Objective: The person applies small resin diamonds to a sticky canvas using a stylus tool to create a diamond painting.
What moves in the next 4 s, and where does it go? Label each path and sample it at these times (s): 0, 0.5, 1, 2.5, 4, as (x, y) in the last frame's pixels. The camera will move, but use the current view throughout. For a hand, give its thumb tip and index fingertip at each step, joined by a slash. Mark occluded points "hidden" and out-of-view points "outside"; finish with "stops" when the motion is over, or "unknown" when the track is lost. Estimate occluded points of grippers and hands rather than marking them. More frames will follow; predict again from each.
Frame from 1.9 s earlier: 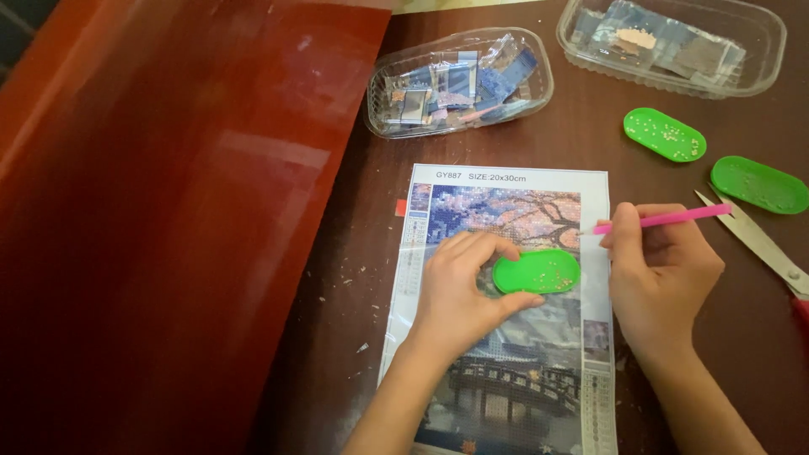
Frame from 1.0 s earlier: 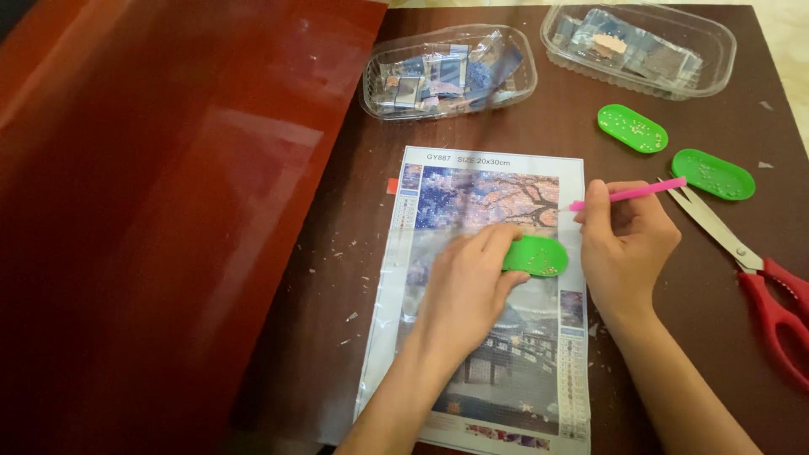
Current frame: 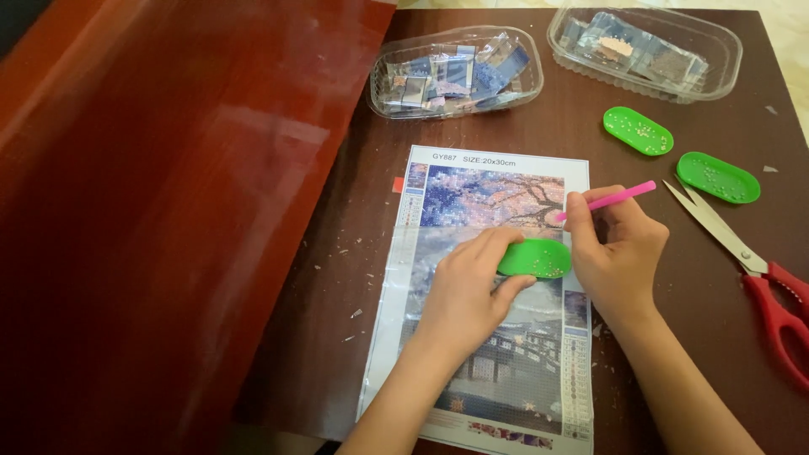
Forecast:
pink stylus pen: (607, 200) (605, 201) (619, 242) (610, 205) (616, 207)
right hand: (575, 201)/(575, 204) (575, 203)/(575, 205) (586, 239)/(588, 246) (578, 207)/(579, 210) (584, 208)/(586, 207)

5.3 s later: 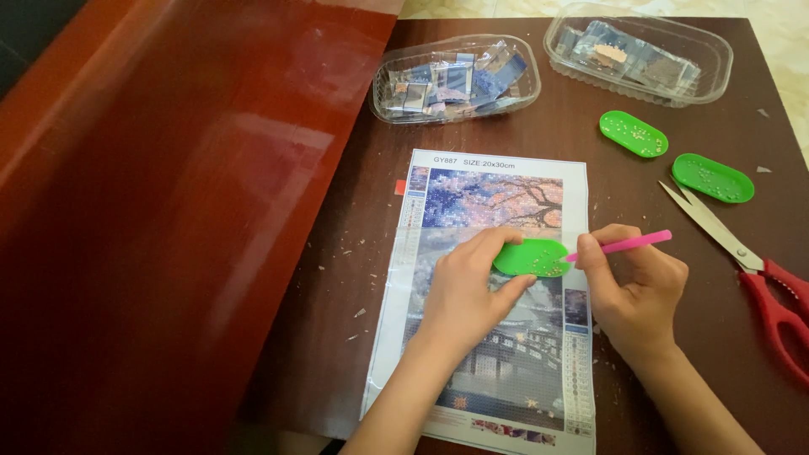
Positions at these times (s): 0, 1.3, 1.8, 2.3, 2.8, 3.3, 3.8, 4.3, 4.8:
pink stylus pen: (618, 246) (621, 202) (622, 205) (628, 251) (622, 254) (614, 211) (565, 200) (557, 203) (557, 205)
right hand: (587, 243)/(583, 252) (596, 200)/(594, 206) (596, 202)/(595, 203) (597, 248)/(596, 252) (593, 252)/(592, 256) (578, 211)/(578, 209) (532, 195)/(531, 213) (524, 199)/(527, 216) (526, 200)/(527, 217)

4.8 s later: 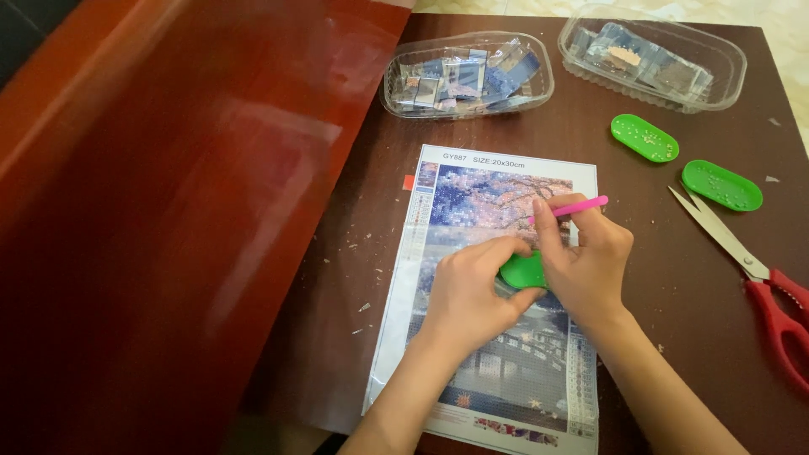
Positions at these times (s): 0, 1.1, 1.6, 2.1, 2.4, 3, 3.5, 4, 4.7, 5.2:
pink stylus pen: (570, 209) (627, 220) (614, 258) (614, 260) (635, 234) (579, 204) (600, 198) (626, 226) stops
right hand: (538, 202)/(538, 219) (592, 215)/(591, 214) (583, 256)/(579, 268) (586, 255)/(581, 265) (604, 230)/(600, 231) (547, 197)/(543, 218) (566, 197)/(565, 196) (585, 240)/(595, 211) (576, 253)/(596, 218) (574, 266)/(592, 219)

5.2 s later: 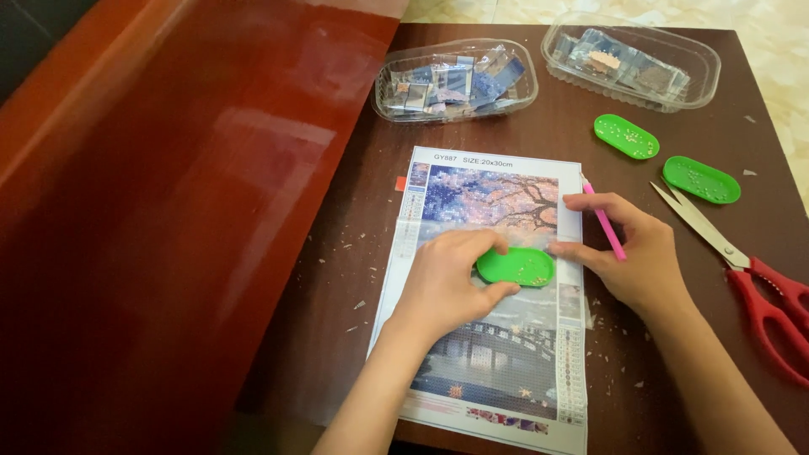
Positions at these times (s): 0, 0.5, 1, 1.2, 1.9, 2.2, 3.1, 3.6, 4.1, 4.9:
green oval bead tray: (516, 267) (522, 279) (523, 286) (523, 285) (527, 278) (528, 278) (531, 277) (530, 274) (531, 276) (530, 281)
left hand: (508, 289)/(501, 254) (512, 300)/(506, 262) (514, 309)/(506, 275) (514, 308)/(501, 278) (519, 300)/(514, 262) (521, 302)/(514, 262) (522, 302)/(515, 264) (521, 299)/(515, 261) (522, 300)/(514, 261) (522, 311)/(511, 268)

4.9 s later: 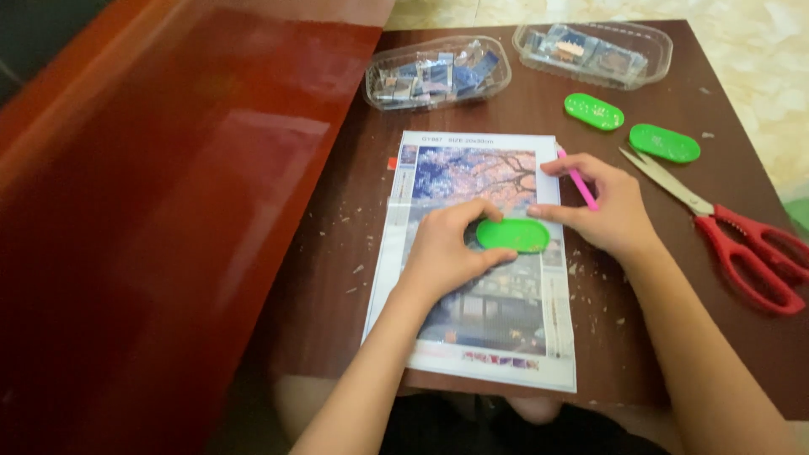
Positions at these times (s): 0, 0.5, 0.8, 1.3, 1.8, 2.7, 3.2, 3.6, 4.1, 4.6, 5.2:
green oval bead tray: (513, 235) (515, 235) (516, 233) (515, 230) (497, 219) (476, 231) (476, 231) (476, 232) (485, 228) (493, 226) (489, 203)
diamond painting canvas: (473, 246) (473, 246) (473, 246) (473, 246) (473, 246) (473, 246) (473, 246) (473, 246) (474, 246) (474, 243) (484, 216)
clear plastic cover film: (470, 279) (470, 279) (470, 279) (470, 279) (470, 279) (460, 277) (460, 277) (460, 277) (461, 276) (464, 274) (472, 245)
left hand: (508, 264)/(496, 224) (510, 263)/(499, 224) (510, 260)/(501, 220) (510, 256)/(499, 219) (493, 244)/(481, 205) (470, 252)/(461, 222) (469, 254)/(462, 219) (471, 256)/(462, 220) (476, 254)/(471, 220) (479, 250)/(481, 213) (474, 224)/(478, 187)
right hand: (535, 218)/(548, 175) (535, 216)/(549, 173) (535, 218)/(550, 175) (536, 213)/(551, 172) (536, 215)/(546, 176) (531, 240)/(541, 175) (552, 189)/(549, 171) (543, 210)/(549, 173) (530, 247)/(536, 172) (536, 216)/(540, 169) (542, 199)/(544, 153)

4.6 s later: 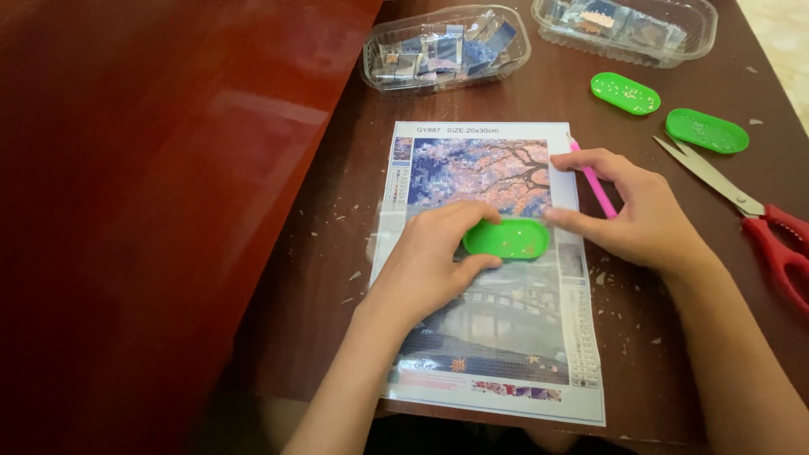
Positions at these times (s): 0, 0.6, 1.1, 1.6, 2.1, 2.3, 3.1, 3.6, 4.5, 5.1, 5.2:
green oval bead tray: (507, 239) (501, 209) (510, 218) (496, 227) (523, 207) (518, 214) (516, 224) stops
pink stylus pen: (592, 177) (592, 177) (592, 177) (592, 177) (592, 177) (592, 177) (619, 182) (582, 193) (650, 169) (605, 187) (586, 195)
diamond painting canvas: (484, 255) (495, 223) (495, 224) (495, 224) (492, 224) (494, 219) (491, 230) stops
clear plastic cover film: (473, 291) (481, 256) (470, 252) (467, 255) (461, 256) (461, 253) (457, 258) stops
left hand: (491, 267)/(493, 224) (484, 233)/(489, 192) (501, 241)/(514, 193) (495, 257)/(497, 199) (525, 235)/(526, 183) (526, 244)/(519, 193) (525, 255)/(518, 193) (517, 257)/(515, 204) stops
right hand: (556, 224)/(560, 169) (562, 203)/(565, 149) (557, 223)/(562, 151) (554, 229)/(563, 150) (552, 245)/(556, 158) (555, 249)/(560, 147) (580, 188)/(567, 192) (551, 195)/(542, 216) (637, 160)/(606, 179) (577, 192)/(565, 202) (551, 196)/(548, 216)

